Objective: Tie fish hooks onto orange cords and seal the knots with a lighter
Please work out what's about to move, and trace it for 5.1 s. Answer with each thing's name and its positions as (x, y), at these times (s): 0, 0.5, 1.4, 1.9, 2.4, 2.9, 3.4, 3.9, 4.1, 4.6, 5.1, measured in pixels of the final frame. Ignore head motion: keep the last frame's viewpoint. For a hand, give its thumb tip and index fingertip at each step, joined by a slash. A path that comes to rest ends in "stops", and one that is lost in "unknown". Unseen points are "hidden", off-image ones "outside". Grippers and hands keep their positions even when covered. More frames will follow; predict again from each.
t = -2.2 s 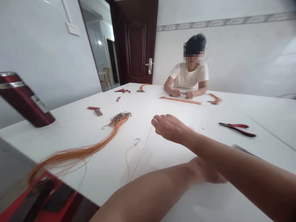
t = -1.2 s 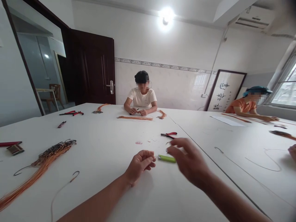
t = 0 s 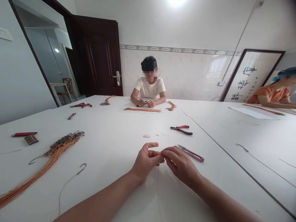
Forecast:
fish hook with orange cord: (161, 153) (164, 155) (165, 156) (165, 158) (166, 154) stops
left hand: (163, 155)/(158, 145) (163, 155)/(159, 146) (166, 160)/(162, 151) (167, 161)/(162, 151) (166, 157)/(162, 148) stops
right hand: (168, 156)/(162, 156) (169, 157)/(168, 146) (169, 160)/(167, 148) (170, 162)/(167, 150) (174, 157)/(171, 147) (169, 156)/(168, 148) (170, 156)/(168, 148) (174, 156)/(170, 148) (170, 158)/(167, 150) (179, 156)/(172, 151) (179, 156)/(170, 149)

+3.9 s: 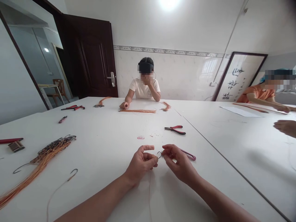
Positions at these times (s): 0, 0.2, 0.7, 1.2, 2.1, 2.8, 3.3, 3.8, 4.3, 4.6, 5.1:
green lighter: (164, 155) (164, 155) (164, 155) (166, 152) (173, 154) (174, 156) (172, 159) (172, 154) (172, 154) (172, 154) (171, 157)
left hand: (157, 157)/(154, 148) (159, 158)/(155, 149) (157, 158)/(154, 149) (157, 158)/(153, 148) (159, 161)/(156, 151) (160, 159)/(156, 148) (161, 162)/(159, 149) (159, 158)/(156, 148) (159, 159)/(156, 148) (157, 157)/(155, 147) (159, 159)/(156, 149)
right hand: (167, 156)/(163, 148) (163, 159)/(160, 151) (172, 156)/(166, 152) (172, 156)/(164, 150) (162, 155)/(163, 161) (162, 161)/(160, 163) (166, 164)/(165, 165) (163, 159)/(162, 158) (162, 160)/(162, 162) (163, 156)/(164, 160) (161, 157)/(161, 162)

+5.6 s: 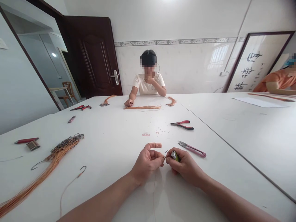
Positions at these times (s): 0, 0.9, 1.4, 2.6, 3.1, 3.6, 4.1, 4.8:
fish hook with orange cord: (166, 155) (162, 149) (161, 149) (163, 148) (164, 149) (164, 150) (163, 149) (165, 152)
green lighter: (176, 157) (175, 159) (173, 158) (170, 153) (169, 155) (169, 155) (174, 152) hidden
left hand: (164, 158)/(161, 147) (160, 153)/(157, 144) (160, 154)/(156, 145) (161, 152)/(158, 144) (162, 153)/(159, 144) (163, 152)/(159, 145) (162, 153)/(159, 145) (164, 157)/(161, 147)
right hand: (168, 158)/(170, 162) (171, 152)/(170, 161) (170, 150)/(170, 160) (169, 145)/(173, 162) (169, 148)/(173, 163) (170, 149)/(172, 163) (169, 150)/(172, 158) (168, 155)/(166, 158)

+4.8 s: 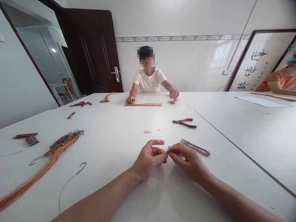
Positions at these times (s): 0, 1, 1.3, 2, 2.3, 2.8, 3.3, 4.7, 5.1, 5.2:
fish hook with orange cord: (168, 150) (170, 152) (170, 152) (170, 155) (169, 156) (169, 154) (183, 136) hidden outside outside
left hand: (167, 155)/(164, 144) (169, 157)/(166, 146) (169, 157)/(167, 147) (168, 154)/(166, 148) (167, 154)/(165, 146) (167, 152)/(163, 144) (168, 151)/(165, 144) (169, 152)/(165, 144) (172, 155)/(168, 148) (172, 156)/(167, 150)
right hand: (171, 153)/(169, 156) (173, 148)/(171, 152) (173, 149)/(172, 155) (172, 153)/(170, 149) (172, 152)/(170, 150) (170, 158)/(173, 166) (181, 139)/(180, 144) unknown

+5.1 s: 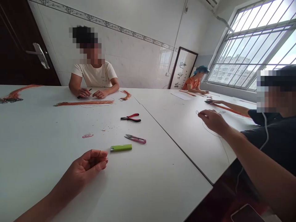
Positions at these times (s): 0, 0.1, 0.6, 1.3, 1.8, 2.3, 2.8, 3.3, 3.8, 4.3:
fish hook with orange cord: (197, 113) (187, 110) (169, 118) (167, 121) stops
fish hook with orange cord: outside outside outside outside outside outside outside outside (18, 221) (62, 193)
left hand: (106, 162)/(105, 155) (106, 162)/(105, 156) (105, 164)/(101, 162) (102, 165)/(104, 157) (87, 166)/(85, 152) (52, 147)/(59, 133) outside outside outside (44, 207)/(61, 179)
right hand: (199, 115)/(198, 115) (188, 114)/(189, 115) (171, 118)/(173, 118) (133, 120)/(133, 122) (90, 172)/(94, 170) (88, 181)/(88, 183) (89, 182)/(91, 183) unknown

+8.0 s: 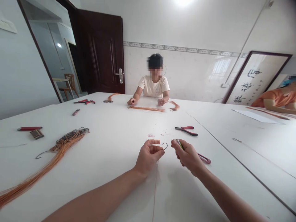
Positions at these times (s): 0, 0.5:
fish hook with orange cord: (165, 147) (162, 141)
green lighter: (180, 146) (174, 149)
left hand: (164, 149)/(160, 142) (160, 145)/(156, 139)
right hand: (173, 141)/(173, 149) (173, 140)/(167, 145)

